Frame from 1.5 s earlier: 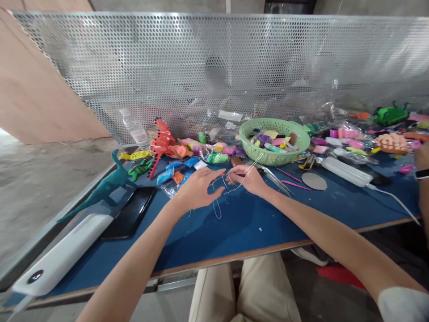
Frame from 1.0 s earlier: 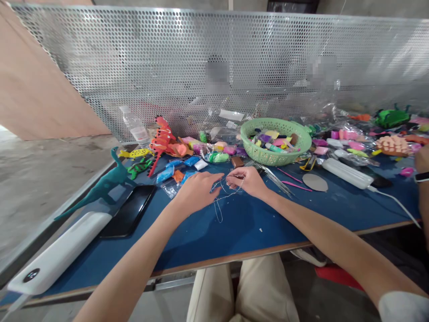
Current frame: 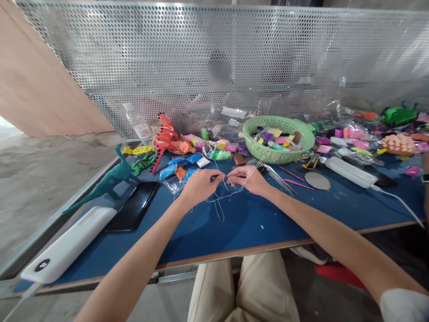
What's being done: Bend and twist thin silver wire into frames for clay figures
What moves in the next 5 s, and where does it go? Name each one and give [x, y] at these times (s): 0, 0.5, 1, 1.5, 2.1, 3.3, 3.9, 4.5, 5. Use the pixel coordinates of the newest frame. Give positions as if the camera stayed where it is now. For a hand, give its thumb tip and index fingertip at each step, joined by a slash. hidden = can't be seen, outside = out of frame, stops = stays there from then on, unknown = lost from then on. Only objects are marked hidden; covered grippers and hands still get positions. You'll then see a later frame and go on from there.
silver wire frame: [225, 189] [225, 191] [225, 184] [231, 162] [229, 173] [228, 178] [229, 176] [228, 177] [227, 179]
left hand: [222, 177]/[226, 180] [225, 176]/[224, 173] [211, 164]/[216, 164] [225, 168]/[224, 159] [227, 168]/[228, 169] [235, 176]/[235, 177] [231, 177]/[233, 179] [233, 182]/[234, 180] [230, 172]/[230, 177]
right hand: [229, 180]/[227, 179] [230, 181]/[226, 181] [232, 173]/[232, 173] [236, 165]/[236, 165] [231, 169]/[232, 169] [239, 166]/[239, 167] [238, 166]/[240, 170] [233, 170]/[235, 173] [234, 170]/[236, 172]

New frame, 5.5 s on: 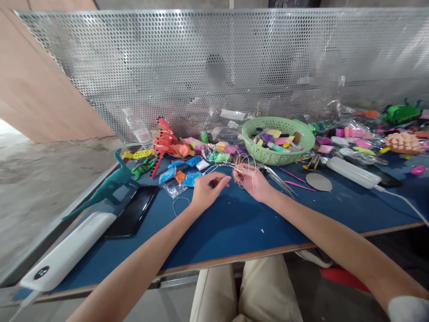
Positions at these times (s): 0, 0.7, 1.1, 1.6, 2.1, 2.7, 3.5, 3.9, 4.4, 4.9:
silver wire frame: [232, 167] [230, 180] [224, 189] [227, 180] [226, 185] [226, 188] [226, 184] [230, 172] [230, 176] [217, 185]
left hand: [230, 180]/[230, 181] [228, 175]/[226, 174] [228, 176]/[225, 179] [227, 175]/[227, 166] [225, 176]/[228, 173] [226, 175]/[227, 173] [227, 175]/[229, 172] [229, 179]/[227, 174] [225, 174]/[225, 175] [221, 173]/[224, 174]
right hand: [236, 169]/[238, 172] [230, 175]/[232, 178] [232, 178]/[232, 179] [229, 175]/[232, 180] [229, 179]/[232, 182] [232, 175]/[232, 178] [233, 172]/[234, 174] [233, 173]/[236, 176] [229, 176]/[232, 178] [228, 177]/[231, 180]

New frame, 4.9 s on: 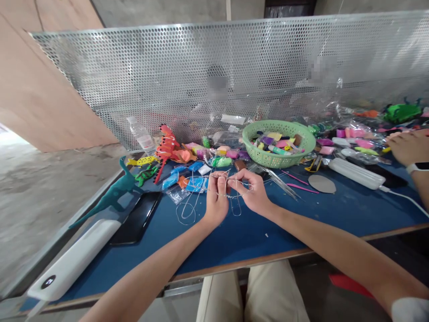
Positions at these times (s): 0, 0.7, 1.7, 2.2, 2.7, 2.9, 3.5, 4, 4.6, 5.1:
silver wire frame: [220, 190] [226, 181] [227, 192] [226, 195] [229, 180] [230, 171] [229, 177] [229, 189] [230, 186] [232, 186]
left hand: [223, 178]/[226, 179] [206, 166]/[205, 166] [225, 184]/[226, 182] [221, 175]/[222, 179] [215, 172]/[219, 167] [224, 183]/[226, 173] [226, 180]/[227, 180] [228, 181]/[227, 183] [230, 181]/[229, 182] [236, 191]/[236, 183]
right hand: [230, 181]/[233, 184] [240, 172]/[243, 175] [233, 181]/[234, 185] [232, 184]/[231, 185] [233, 180]/[235, 183] [234, 177]/[235, 179] [232, 181]/[234, 183] [233, 183]/[234, 183] [234, 182]/[236, 181] [237, 181]/[242, 187]

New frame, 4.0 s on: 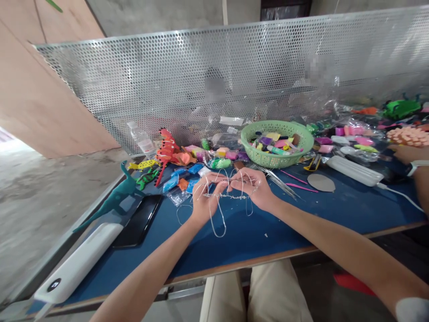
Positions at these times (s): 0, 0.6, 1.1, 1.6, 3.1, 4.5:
silver wire frame: [228, 191] [228, 187] [231, 187] [231, 190] [222, 209] [227, 193]
left hand: [226, 182]/[226, 184] [228, 182]/[228, 183] [234, 192]/[234, 184] [228, 197]/[232, 191] [226, 190]/[226, 194] [228, 183]/[230, 181]
right hand: [231, 185]/[233, 184] [233, 183]/[234, 182] [235, 182]/[241, 188] [233, 188]/[237, 192] [232, 192]/[233, 194] [235, 182]/[235, 187]

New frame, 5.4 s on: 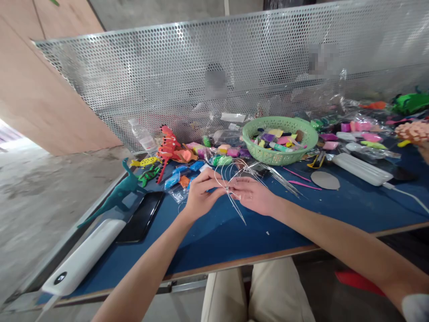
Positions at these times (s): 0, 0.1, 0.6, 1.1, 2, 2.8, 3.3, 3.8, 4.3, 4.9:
left hand: [229, 190]/[232, 185] [229, 187]/[231, 184] [228, 195]/[230, 192] [230, 198]/[231, 194] [230, 184]/[227, 186] [225, 189]/[231, 185] [226, 185]/[229, 181] [221, 187]/[233, 180] [227, 189]/[232, 177] [226, 181]/[227, 179]

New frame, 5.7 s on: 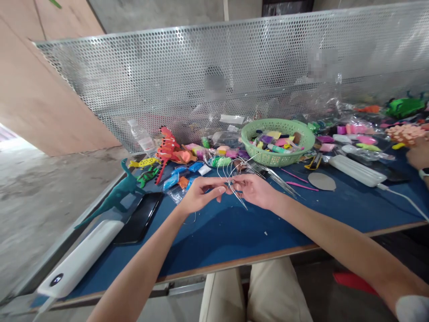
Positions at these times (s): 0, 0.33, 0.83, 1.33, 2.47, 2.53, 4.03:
silver wire frame: [233, 178] [231, 189] [236, 196] [229, 186] [224, 182] [224, 182] [228, 182]
left hand: [225, 191]/[233, 184] [230, 200]/[238, 195] [232, 212]/[236, 204] [232, 191]/[231, 187] [229, 190]/[226, 177] [229, 192]/[224, 178] [230, 200]/[231, 186]
right hand: [233, 179]/[233, 184] [232, 189]/[239, 197] [229, 196]/[233, 202] [231, 183]/[234, 186] [231, 182]/[233, 190] stops

